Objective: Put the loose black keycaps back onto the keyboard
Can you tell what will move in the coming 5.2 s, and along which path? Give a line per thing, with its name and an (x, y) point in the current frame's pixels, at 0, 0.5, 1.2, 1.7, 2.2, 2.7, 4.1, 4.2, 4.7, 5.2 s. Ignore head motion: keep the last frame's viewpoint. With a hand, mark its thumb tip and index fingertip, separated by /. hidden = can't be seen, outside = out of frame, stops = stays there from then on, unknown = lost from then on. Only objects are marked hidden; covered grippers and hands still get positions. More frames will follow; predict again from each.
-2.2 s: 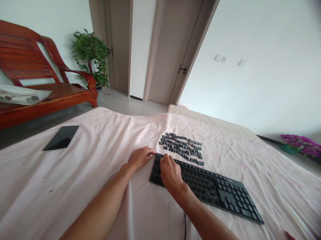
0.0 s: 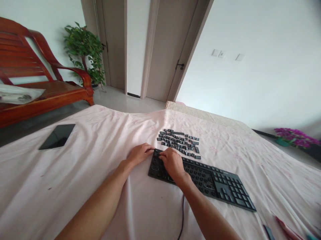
black keycap: (160, 156) (168, 158) (167, 159) (166, 160) stops
black keycap: hidden hidden hidden hidden hidden hidden (178, 159) (179, 162) (176, 163) (174, 164)
left hand: (153, 151)/(155, 150) (161, 157)/(162, 153) (160, 156)/(162, 154) (159, 156)/(162, 154) (159, 156)/(163, 154) (157, 156)/(162, 153) (158, 155)/(163, 151) (160, 155)/(163, 152) (164, 162)/(164, 153) (161, 162)/(163, 153)
right hand: (161, 156)/(160, 155) (171, 158)/(169, 157) (170, 160)/(168, 160) (169, 160)/(169, 163) (170, 163)/(168, 163) (173, 151)/(169, 152) (181, 160)/(179, 158) (182, 164)/(180, 161) (178, 166)/(176, 163) (176, 167)/(175, 164)

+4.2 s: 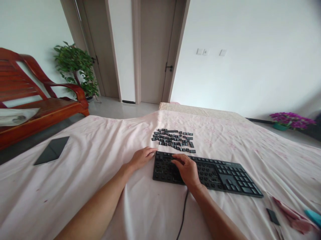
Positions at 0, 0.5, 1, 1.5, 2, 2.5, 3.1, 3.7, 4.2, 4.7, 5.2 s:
black keycap: (173, 158) (170, 159) (169, 160) (165, 159) (162, 158) stops
black keycap: hidden hidden hidden hidden hidden hidden (160, 142) (159, 142) (168, 148) (166, 157) (165, 158)
left hand: (153, 154)/(157, 150) (158, 159)/(158, 151) (155, 160)/(157, 152) (152, 161)/(156, 153) stops
right hand: (174, 158)/(172, 156) (171, 161)/(169, 158) (169, 163)/(168, 160) (167, 159)/(165, 158) (164, 158)/(161, 157) (166, 162)/(161, 158) (166, 145)/(163, 144) (160, 141)/(159, 144) (169, 147)/(166, 147) (168, 159)/(165, 158) (167, 158)/(165, 159)

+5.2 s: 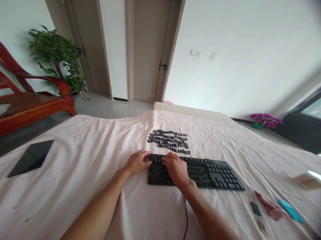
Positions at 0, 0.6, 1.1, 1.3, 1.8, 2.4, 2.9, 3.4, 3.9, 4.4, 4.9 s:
black keycap: hidden hidden hidden (160, 145) (159, 144) (159, 143) (168, 160) stops
right hand: (165, 161)/(163, 162) (164, 161)/(163, 164) (169, 168)/(161, 160) (169, 157)/(162, 152) (161, 143)/(160, 145) (161, 143)/(160, 143) (169, 161)/(168, 161) (168, 162)/(168, 164) (172, 169)/(167, 163) (165, 144)/(165, 146) (164, 144)/(163, 146)

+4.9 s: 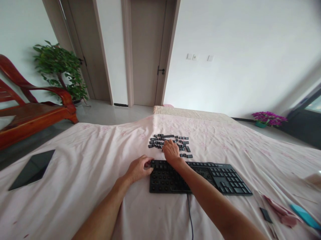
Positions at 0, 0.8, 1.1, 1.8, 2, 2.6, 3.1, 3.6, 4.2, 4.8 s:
black keycap: (164, 150) (174, 166) stops
black keycap: hidden hidden hidden hidden (168, 151) (166, 150) (178, 164) (176, 167) stops
right hand: (164, 149)/(164, 151) (176, 167)/(173, 166) (174, 168)/(172, 169) (181, 176)/(171, 167) (179, 159)/(172, 155) (167, 149)/(166, 151) (179, 164)/(177, 162) (178, 168)/(177, 170) (179, 169)/(178, 173) (182, 166)/(176, 166)

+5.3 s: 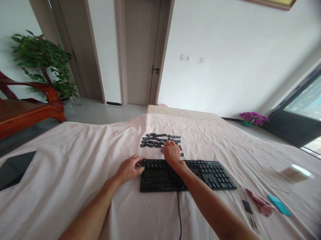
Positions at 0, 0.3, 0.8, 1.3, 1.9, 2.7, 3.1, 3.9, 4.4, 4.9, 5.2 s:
black keycap: (162, 151) (161, 150) (159, 147) (157, 154) (172, 158) (171, 165) stops
black keycap: hidden hidden hidden hidden hidden hidden hidden (168, 151) (164, 151) (162, 152) (160, 153)
right hand: (163, 151)/(163, 152) (163, 149)/(162, 151) (162, 150)/(160, 150) (158, 154)/(157, 154) (173, 159)/(170, 157) (173, 166)/(171, 168) (174, 169)/(170, 168) (168, 150)/(168, 153) (165, 151)/(164, 151) (163, 152)/(162, 153) (160, 153)/(159, 153)

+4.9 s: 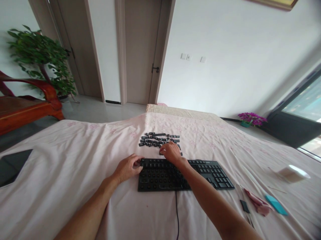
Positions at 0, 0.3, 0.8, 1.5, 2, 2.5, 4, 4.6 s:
black keycap: (161, 151) (159, 152) (169, 155) (174, 164) stops
black keycap: hidden hidden (164, 154) (164, 154) (164, 154) (164, 154) (179, 164) (178, 164)
right hand: (162, 152)/(160, 152) (159, 152)/(158, 152) (170, 156)/(168, 154) (174, 166)/(173, 166) (178, 168)/(173, 166) (180, 165)/(172, 163) (179, 165)/(178, 165) (178, 166)/(179, 168)

